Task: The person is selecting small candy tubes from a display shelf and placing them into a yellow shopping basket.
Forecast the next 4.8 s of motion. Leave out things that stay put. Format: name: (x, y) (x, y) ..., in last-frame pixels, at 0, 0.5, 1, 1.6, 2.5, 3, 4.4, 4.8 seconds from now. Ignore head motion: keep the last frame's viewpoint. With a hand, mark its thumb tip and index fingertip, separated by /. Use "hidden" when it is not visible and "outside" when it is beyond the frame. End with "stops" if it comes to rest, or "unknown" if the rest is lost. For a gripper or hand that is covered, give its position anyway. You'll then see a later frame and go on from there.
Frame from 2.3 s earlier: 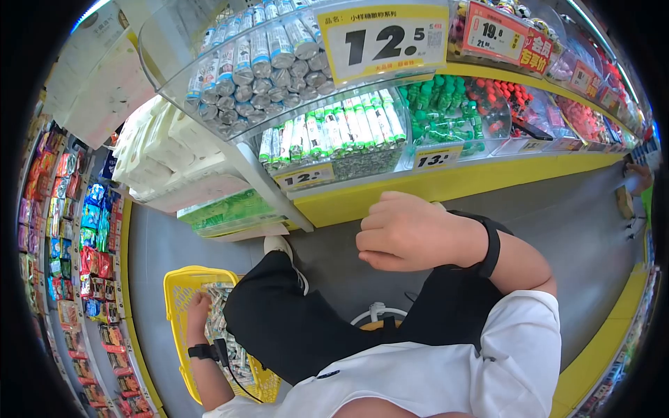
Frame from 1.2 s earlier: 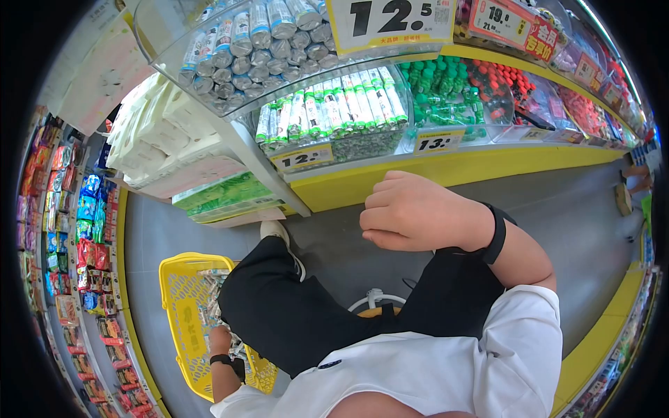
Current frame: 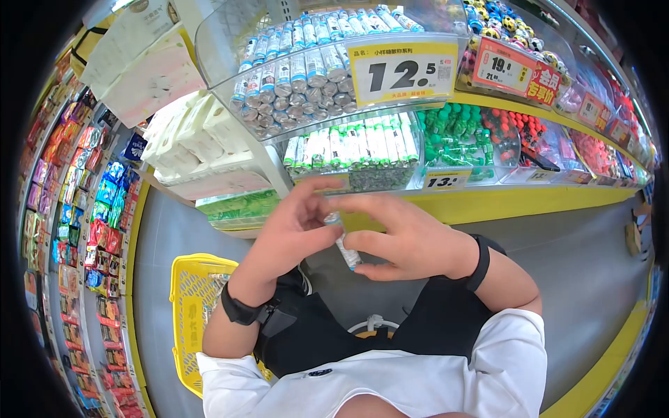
white candy tube with blue ends: (344, 242) (346, 233) (334, 196) (212, 11) hidden hidden hidden hidden
left hand: (338, 231)/(340, 183) (338, 213)/(343, 177) (285, 187)/(243, 137) (294, 191)/(251, 134) (304, 200)/(252, 138) (303, 203)/(254, 138) (285, 193)/(252, 144) (190, 235)/(195, 214)
right hand: (364, 267)/(352, 244) (364, 263)/(344, 232) (350, 244)/(337, 198) (202, 34)/(230, 0) (254, 34)/(252, 18) (264, 25)/(270, 24) (276, 123)/(286, 121) (373, 248)/(387, 240)

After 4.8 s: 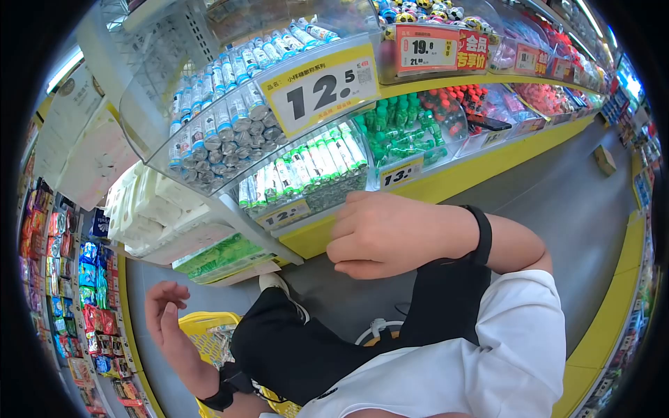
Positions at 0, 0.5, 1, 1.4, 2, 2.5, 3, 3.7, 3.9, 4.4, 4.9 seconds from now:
white candy tube with blue ends: hidden hidden hidden hidden hidden (200, 334) (318, 259) (336, 244) (331, 248) (265, 248) (124, 108)
left hand: (173, 304)/(172, 282) (237, 355)/(235, 347) (262, 382)/(255, 375) (262, 380)/(255, 374) (244, 370)/(239, 366) (194, 332)/(192, 322) (313, 263)/(300, 244) (334, 246)/(321, 230) (321, 248)/(307, 226) (262, 233)/(204, 197) (264, 237)/(205, 197)
right hand: (343, 267)/(354, 255) (356, 270)/(360, 263) (363, 270)/(365, 264) (361, 267)/(363, 261) (361, 268)/(363, 262) (362, 276)/(360, 269) (356, 282)/(344, 250) (352, 273)/(337, 238) (348, 277)/(331, 242) (302, 282)/(257, 240) (134, 139)/(135, 93)

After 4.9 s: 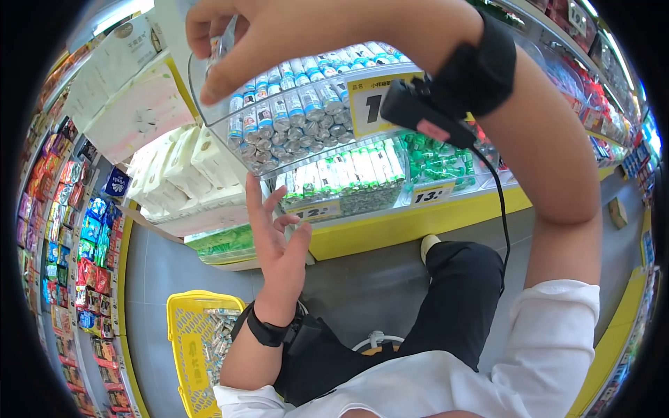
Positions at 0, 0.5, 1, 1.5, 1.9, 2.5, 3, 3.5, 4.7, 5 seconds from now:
white candy tube with blue ends: (214, 59) (214, 45) hidden hidden hidden hidden hidden hidden hidden hidden
right hand: (225, 91)/(225, 49) (221, 56)/(225, 27) (242, 71)/(237, 59) (253, 66)/(258, 62) (252, 62)/(258, 63) (238, 54)/(247, 61) (217, 71)/(238, 65) (339, 288)/(337, 282) (371, 308)/(370, 306) (369, 305)/(367, 302)

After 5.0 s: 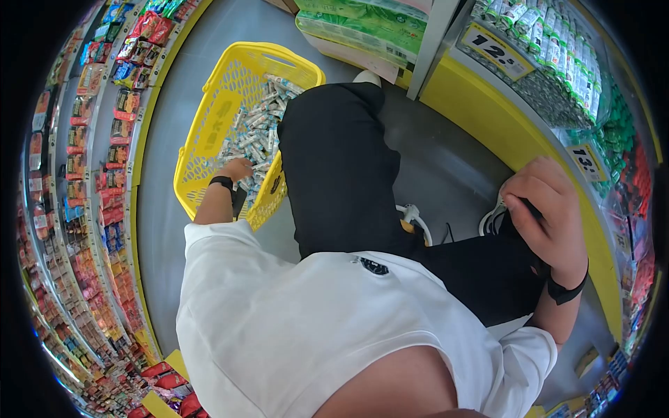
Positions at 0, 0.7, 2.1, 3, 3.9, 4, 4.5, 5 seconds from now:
white candy tube with blue ends: hidden (258, 154) (568, 142) (586, 162) hidden hidden hidden hidden
left hand: (248, 173)/(250, 162) (257, 160)/(251, 156) (585, 126)/(577, 134) unknown
right hand: (510, 200)/(514, 197) (512, 193)/(515, 190) (546, 183)/(588, 149) (565, 216)/(607, 173) unknown

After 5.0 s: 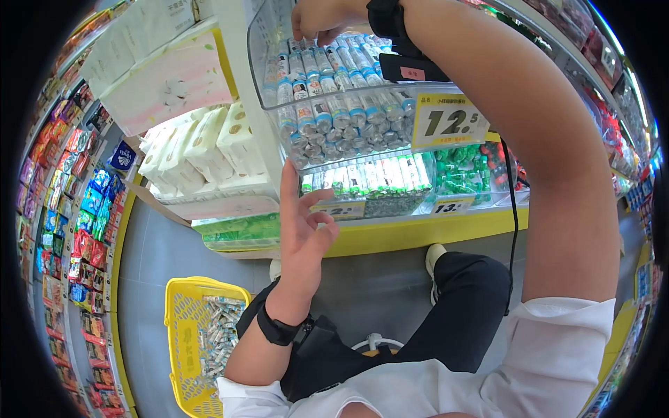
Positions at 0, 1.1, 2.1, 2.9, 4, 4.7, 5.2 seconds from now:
white candy tube with blue ends: hidden hidden hidden hidden (200, 329) (407, 266) (402, 269)
left hand: (331, 227)/(287, 161) (329, 229)/(285, 161) (221, 296)/(223, 291) (255, 373)/(246, 359) (194, 326)/(189, 316) (405, 247)/(394, 214) (387, 247)/(379, 215)
right hand: (312, 40)/(314, 41) (304, 36)/(308, 41) (399, 306)/(411, 298) (403, 299)/(408, 295) (399, 305)/(404, 299) (413, 298)/(411, 261) (410, 297)/(410, 268)

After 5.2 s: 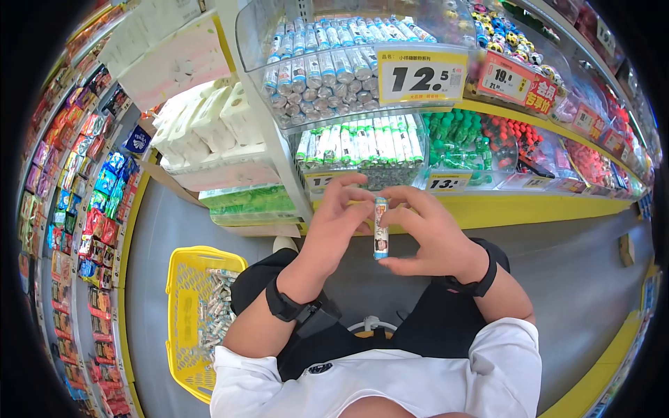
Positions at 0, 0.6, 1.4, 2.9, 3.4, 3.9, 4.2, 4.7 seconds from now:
white candy tube with blue ends: (380, 228) (337, 187) outside hidden hidden hidden hidden hidden
left hand: (365, 204)/(360, 175) (314, 172)/(273, 123) (314, 183)/(273, 124) (300, 188)/(275, 123) (299, 188)/(276, 123) (299, 190)/(276, 124) (302, 192)/(276, 125) (305, 194)/(274, 125)
right hand: (388, 258)/(386, 225) (362, 232)/(339, 176) (272, 13)/outside (301, 17)/(308, 21) (306, 23)/(312, 24) (299, 19)/(303, 27) (299, 19)/(306, 26) outside/(290, 2)

